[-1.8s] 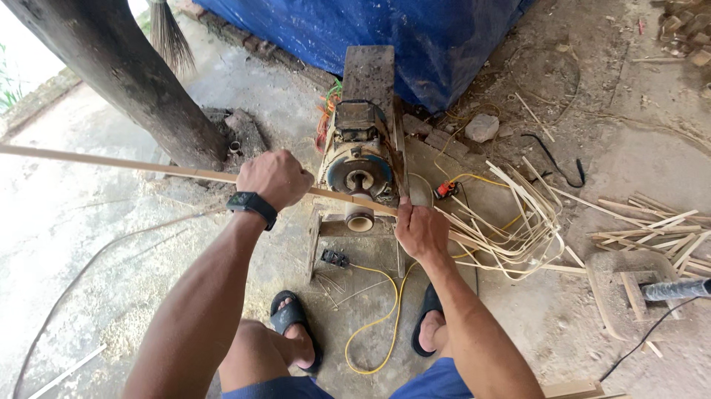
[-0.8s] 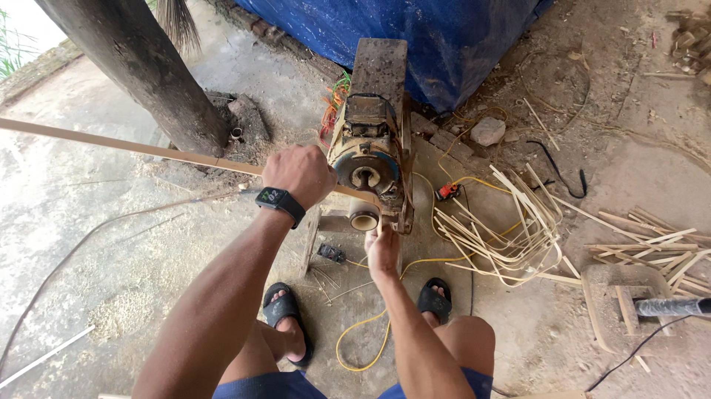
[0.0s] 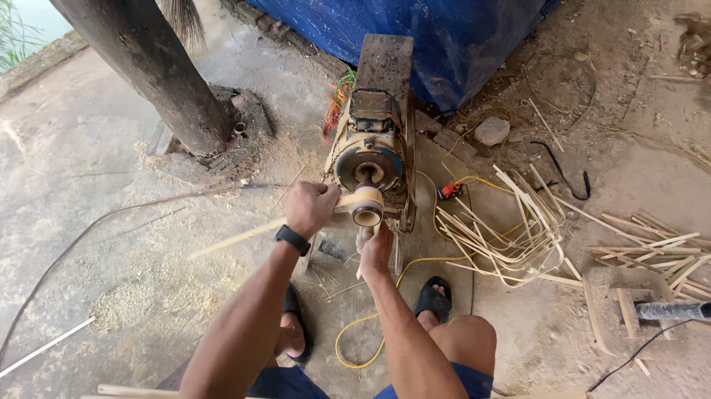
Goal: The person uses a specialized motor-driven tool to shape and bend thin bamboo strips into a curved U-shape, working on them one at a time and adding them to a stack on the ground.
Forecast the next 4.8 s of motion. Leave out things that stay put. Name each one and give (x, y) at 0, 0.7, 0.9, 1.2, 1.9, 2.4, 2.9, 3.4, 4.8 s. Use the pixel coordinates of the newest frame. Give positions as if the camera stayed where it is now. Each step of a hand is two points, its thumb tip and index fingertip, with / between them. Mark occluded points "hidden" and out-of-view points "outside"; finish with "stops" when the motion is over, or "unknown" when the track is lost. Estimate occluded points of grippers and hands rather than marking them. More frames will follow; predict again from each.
thin bamboo strip: (322, 208) (344, 236) (339, 227) (292, 160) (316, 183) (309, 173) (295, 173) (307, 181) (374, 184)
left hand: (333, 187)/(332, 200) (338, 223)/(348, 235) (331, 226)/(341, 241) (295, 221)/(308, 224) (330, 165)/(310, 180) (311, 158)/(302, 168) (317, 162)/(309, 172) (331, 166)/(320, 179) (278, 232)/(285, 228)
right hand: (378, 219)/(370, 234) (394, 234)/(377, 253) (405, 234)/(386, 250) (471, 222)/(475, 201) (428, 198)/(437, 228) (419, 200)/(419, 229) (399, 216)/(392, 229) (362, 221)/(360, 238) (483, 248)/(460, 265)

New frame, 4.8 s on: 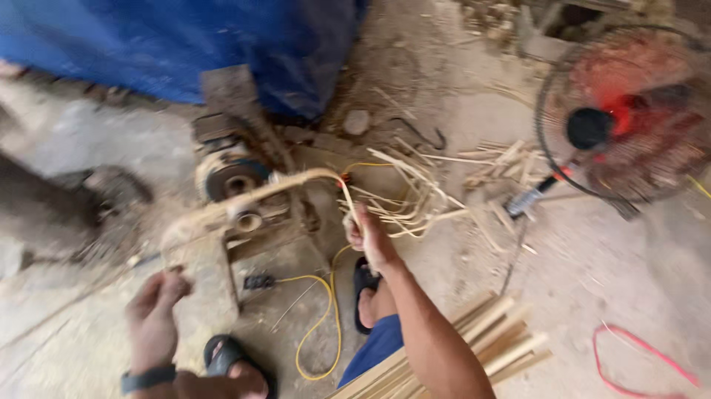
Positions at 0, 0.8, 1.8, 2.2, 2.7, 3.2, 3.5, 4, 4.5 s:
thin bamboo strip: (250, 197) (251, 164) (452, 155) hidden hidden hidden hidden hidden hidden
thin bamboo strip: hidden hidden hidden hidden outside (179, 240) (154, 228) (136, 232) (115, 242)
left hand: (178, 279)/(185, 273) (191, 262)/(205, 248) outside/(300, 395) outside (294, 394)/(301, 382) (213, 229)/(203, 241) (197, 201)/(181, 218) (183, 202)/(180, 216) (201, 198)/(194, 210)
right hand: (359, 209)/(352, 232) (327, 215)/(321, 205) (420, 212)/(415, 224) (358, 309)/(358, 304) (382, 351)/(379, 341) (312, 195)/(332, 213) (291, 188)/(315, 212) (295, 197)/(308, 223) (284, 221)/(280, 240)

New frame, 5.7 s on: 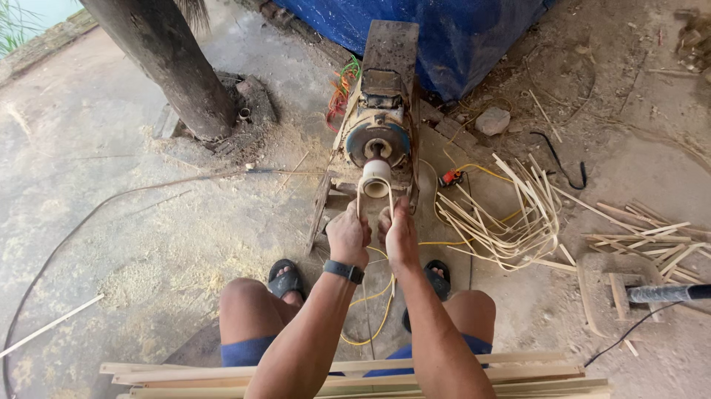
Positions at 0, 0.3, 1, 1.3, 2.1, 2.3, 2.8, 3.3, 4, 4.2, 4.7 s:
thin bamboo strip: (360, 211) (352, 160) (326, 161) (327, 150) (316, 145) (317, 148) (321, 183) (346, 201) (344, 201) (370, 163) (364, 161)
left hand: (352, 202)/(362, 209) (321, 195)/(330, 195) (342, 144)/(322, 152) (326, 131)/(319, 141) (344, 131)/(335, 143) (352, 135)/(339, 144) (345, 152)/(341, 168) (352, 174)/(357, 191) (326, 189)/(335, 196) (289, 194)/(304, 191) (277, 166)/(288, 171)
right hand: (406, 202)/(389, 227) (468, 183)/(446, 191) (438, 182)/(447, 211) (427, 169)/(431, 196) (406, 199)/(403, 215) (388, 205)/(385, 220) (384, 201)/(380, 218) (391, 201)/(386, 216) (438, 213)/(424, 239) (462, 207)/(440, 231) (423, 231)/(415, 221)

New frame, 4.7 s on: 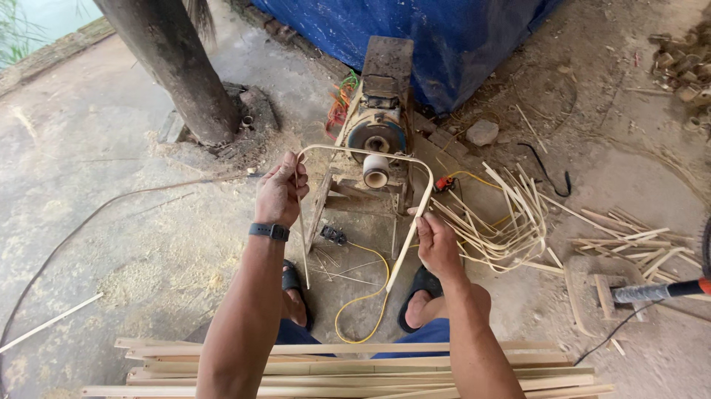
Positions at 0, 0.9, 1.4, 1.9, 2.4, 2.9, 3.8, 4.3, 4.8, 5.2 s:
thin bamboo strip: hidden hidden (341, 341) (324, 205) (288, 137) (272, 137) (333, 182) (356, 205) (327, 94) (347, 161)
left hand: (288, 155)/(297, 160) (351, 349)/(351, 347) (350, 345)/(347, 338) (349, 202)/(347, 205) (326, 128)/(314, 140) (327, 130)/(321, 140) (345, 168)/(344, 179) (357, 202)/(363, 201) (318, 177)/(323, 183) (337, 141)/(326, 159)
right hand: (419, 217)/(412, 210) (477, 251)/(471, 252) (447, 349)/(448, 340) (452, 203)/(462, 221) (419, 163)/(423, 192) (413, 175)/(408, 201) (377, 187)/(376, 205) (395, 205)/(380, 222) (472, 192)/(458, 184) (430, 189)/(440, 209)

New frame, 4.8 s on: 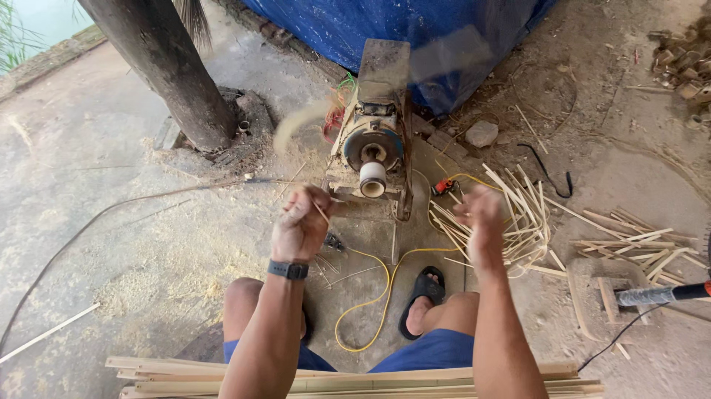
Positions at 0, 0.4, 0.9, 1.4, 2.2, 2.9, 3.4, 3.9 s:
thin bamboo strip: (317, 111) (339, 177) (316, 152) (307, 154) (320, 190) (348, 218) (349, 197) (363, 138)
left hand: (309, 195)/(314, 201) (328, 158)/(317, 176) (321, 137)/(314, 148) (332, 142)/(326, 148) (336, 169)/(335, 180) (344, 200)/(352, 213) (323, 192)/(330, 195) (289, 190)/(298, 185)
right hand: (466, 207)/(452, 197) (424, 203)/(435, 222) (417, 175)/(420, 200) (404, 199)/(400, 217) (378, 203)/(374, 218) (397, 210)/(380, 232) (434, 216)/(418, 236) (419, 210)/(414, 199)

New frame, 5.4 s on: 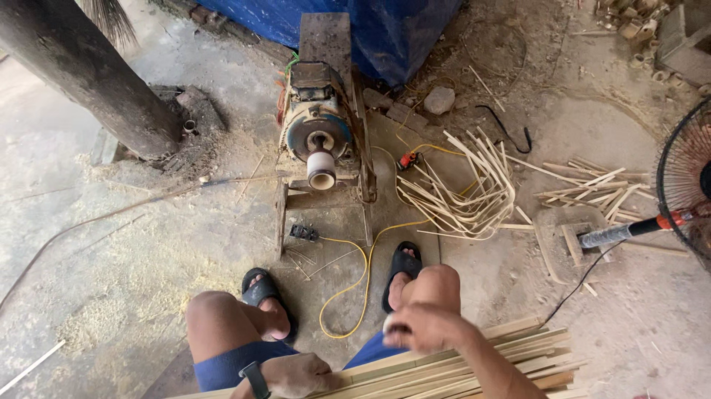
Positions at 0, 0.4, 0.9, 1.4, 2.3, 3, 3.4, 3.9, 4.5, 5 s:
thin bamboo strip: hidden (301, 363) (295, 356) (255, 276) (238, 165) (217, 148) (198, 158) (276, 182) (311, 206) (310, 176)
left hand: (342, 379)/(332, 386) (322, 370)/(315, 368) (307, 357)/(306, 350) (308, 262)/(294, 277) (287, 146)/(269, 169) (260, 135)/(251, 149) (269, 140)/(261, 150) (285, 161)/(286, 177) (305, 195)/(314, 214) (279, 206)/(287, 211)
right hand: (386, 342)/(389, 333) (391, 374)/(394, 354) (391, 346)/(407, 342) (411, 257)/(409, 250) (377, 161)/(390, 187) (368, 165)/(373, 193) (357, 184)/(357, 207) (339, 190)/(337, 207) (351, 202)/(342, 217) (393, 184)/(378, 198)

